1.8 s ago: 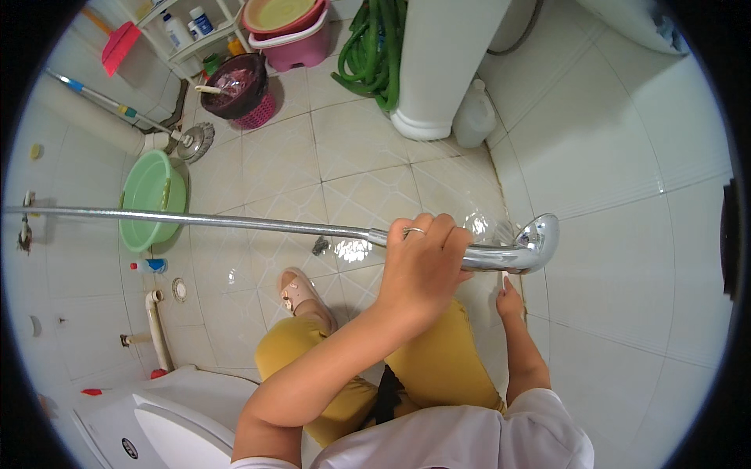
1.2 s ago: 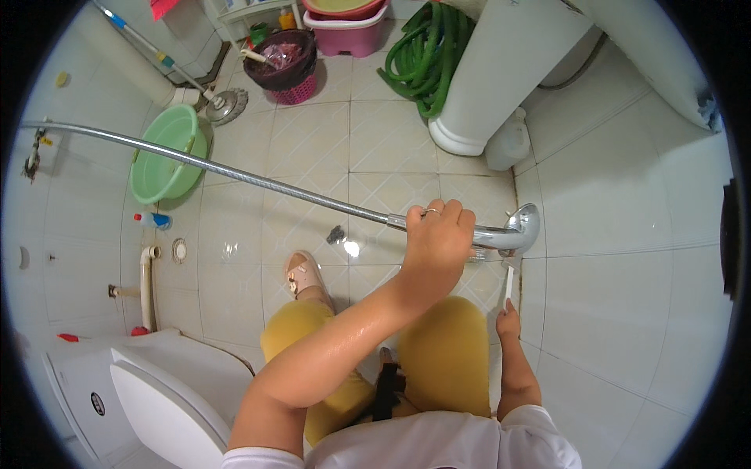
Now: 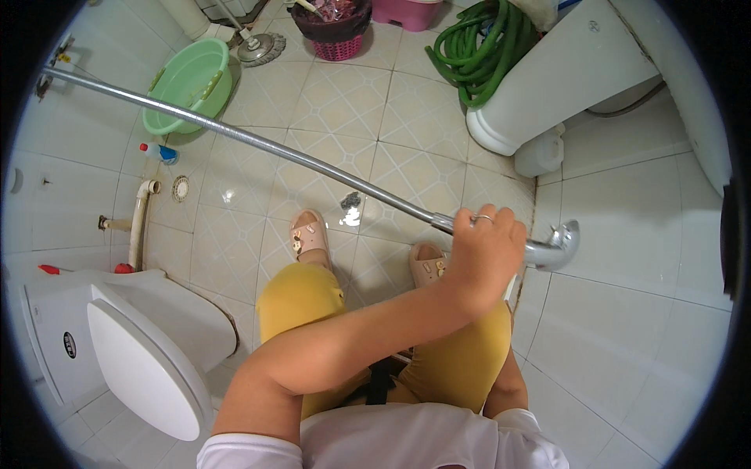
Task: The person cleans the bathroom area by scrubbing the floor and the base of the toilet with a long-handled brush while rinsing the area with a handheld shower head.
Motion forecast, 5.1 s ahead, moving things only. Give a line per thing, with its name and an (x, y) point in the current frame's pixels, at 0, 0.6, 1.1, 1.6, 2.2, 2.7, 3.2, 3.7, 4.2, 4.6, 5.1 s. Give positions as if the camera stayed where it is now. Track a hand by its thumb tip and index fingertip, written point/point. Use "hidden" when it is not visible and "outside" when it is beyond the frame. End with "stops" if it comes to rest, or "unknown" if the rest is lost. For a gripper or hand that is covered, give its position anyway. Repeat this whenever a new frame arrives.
chrome handheld shower head: (532, 251) (548, 288) (548, 303) (536, 288) (527, 262) (535, 287) (545, 296) (488, 265) (491, 268) stops
white long-handled brush: (510, 286) (511, 274) (512, 264) (526, 210) (432, 202) (475, 249) (473, 248) (463, 247) (472, 248) stops
left hand: (508, 253)/(511, 239) (514, 296)/(524, 275) (518, 319)/(532, 286) (501, 306)/(514, 268) (501, 279)/(507, 245) (501, 302)/(513, 267) (508, 312)/(525, 275) (465, 278)/(471, 248) (464, 281)/(467, 252) stops
right hand: (497, 312)/(506, 301) (498, 311)/(506, 302) (494, 304)/(502, 299) (517, 228)/(521, 220) (449, 251)/(451, 229) (455, 291)/(466, 276) (454, 294)/(466, 282) (451, 296)/(460, 290) stops

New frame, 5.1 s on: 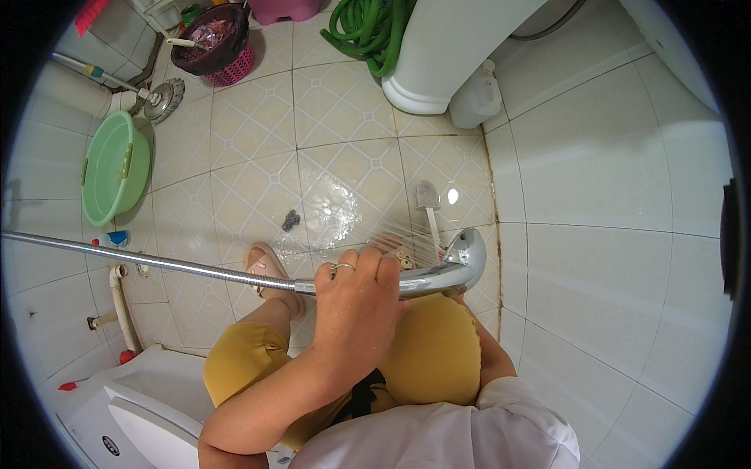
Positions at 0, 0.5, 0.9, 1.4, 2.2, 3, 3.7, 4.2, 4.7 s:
chrome handheld shower head: (426, 279) (425, 268) (440, 261) (494, 259) (543, 180) (551, 167) (514, 178) stops
left hand: (399, 302)/(392, 272) (402, 291)/(397, 262) (414, 278)/(410, 255) (470, 297)/(489, 277) (489, 328)/(490, 322) (491, 332)/(485, 327) stops
right hand: (430, 279)/(439, 268) (482, 250)/(488, 237) (442, 273)/(439, 233) (518, 263)/(516, 254) (593, 205)/(585, 187) (603, 201)/(595, 184) (559, 199)/(550, 187) (556, 202)/(545, 187) (553, 202)/(544, 187)

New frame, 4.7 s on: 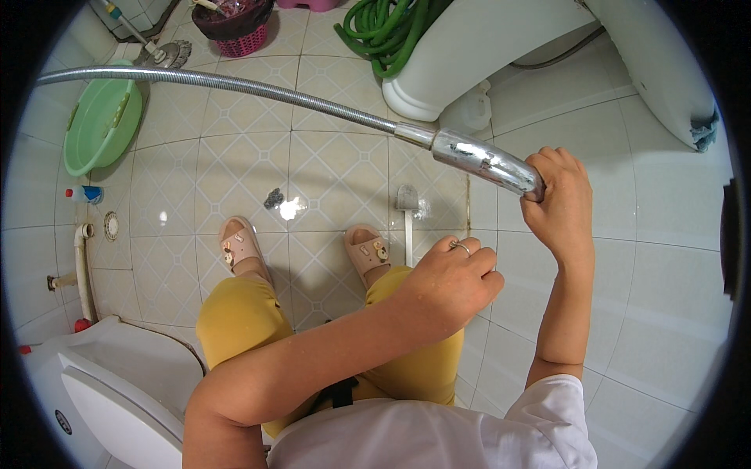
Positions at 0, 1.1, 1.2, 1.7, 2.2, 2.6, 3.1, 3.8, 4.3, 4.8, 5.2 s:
chrome handheld shower head: (505, 168) (507, 180) (506, 177) (502, 180) (554, 180) (514, 181) (360, 145) (233, 210) (182, 231) (174, 236) (188, 252)
white long-handled brush: (408, 223) (408, 223) (408, 223) (408, 223) (408, 223) (408, 223) (408, 223) (408, 223) (410, 230) (410, 230) (431, 178)
left hand: (484, 299)/(479, 291) (488, 301)/(483, 291) (488, 301)/(484, 291) (489, 301)/(486, 290) (488, 300)/(485, 292) (481, 299)/(483, 292) (423, 208)/(434, 183) (203, 242)/(198, 224) (172, 265)/(162, 254) (161, 263)/(152, 253) (165, 255)/(161, 244)
right hand: (538, 190)/(532, 177) (542, 203)/(535, 189) (542, 202)/(535, 188) (537, 203)/(531, 190) (591, 213)/(587, 197) (556, 203)/(551, 187) (421, 154)/(416, 144) (356, 203)/(360, 175) (396, 273)/(407, 272) (405, 269)/(416, 265) (430, 221)/(439, 207)

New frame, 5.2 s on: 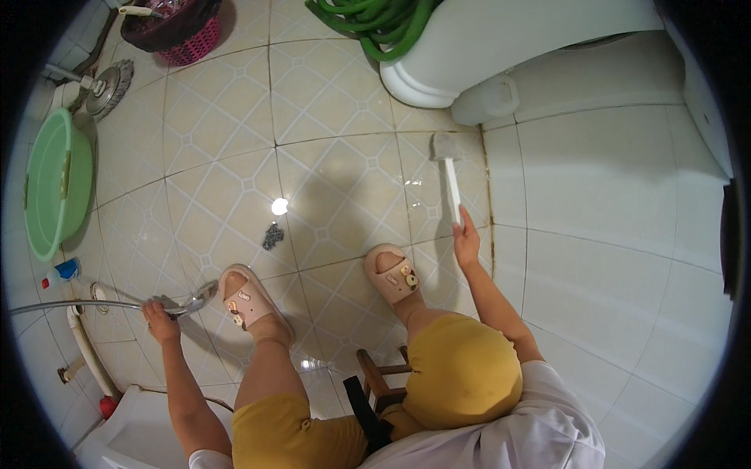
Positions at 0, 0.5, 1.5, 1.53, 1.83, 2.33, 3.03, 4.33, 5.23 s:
chrome handheld shower head: (189, 303) (175, 281) (151, 265) (152, 265) (152, 262) (156, 259) (164, 256) (169, 256) (203, 237)
white long-handled brush: (451, 177) (398, 170) (394, 182) (408, 180) (486, 198) (486, 290) (442, 183) (367, 168) (291, 196)
left hand: (166, 313)/(158, 304) (171, 315)/(158, 305) (156, 290)/(157, 307) (156, 290)/(157, 308) (156, 288)/(157, 306) (157, 287)/(155, 303) (169, 287)/(165, 301) (177, 284)/(171, 298) (204, 270)/(190, 273)
right hand: (454, 226)/(462, 208) (418, 216)/(418, 196) (425, 224)/(421, 204) (435, 225)/(433, 206) (494, 234)/(494, 221) (475, 321)/(477, 308) (461, 223)/(459, 205) (409, 208)/(397, 185) (355, 208)/(334, 195)

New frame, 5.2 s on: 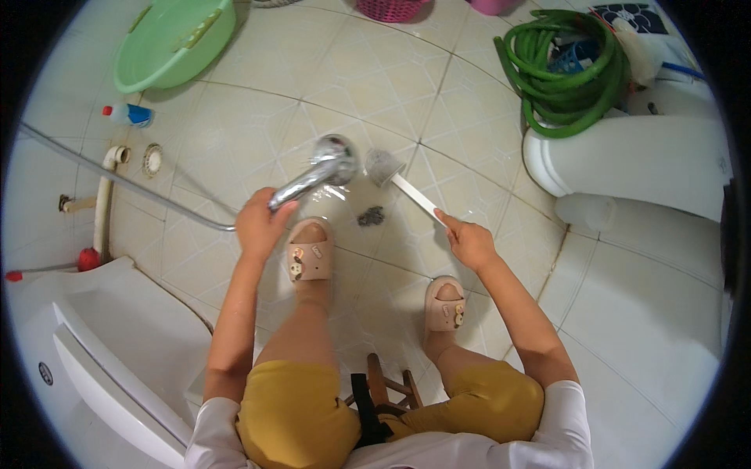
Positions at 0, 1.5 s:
chrome handheld shower head: (313, 175) (494, 129)
white long-handled brush: (410, 191) (431, 215)
left hand: (296, 204)/(276, 198) (477, 150)/(460, 123)
right hand: (453, 233)/(443, 212) (462, 258)/(456, 236)

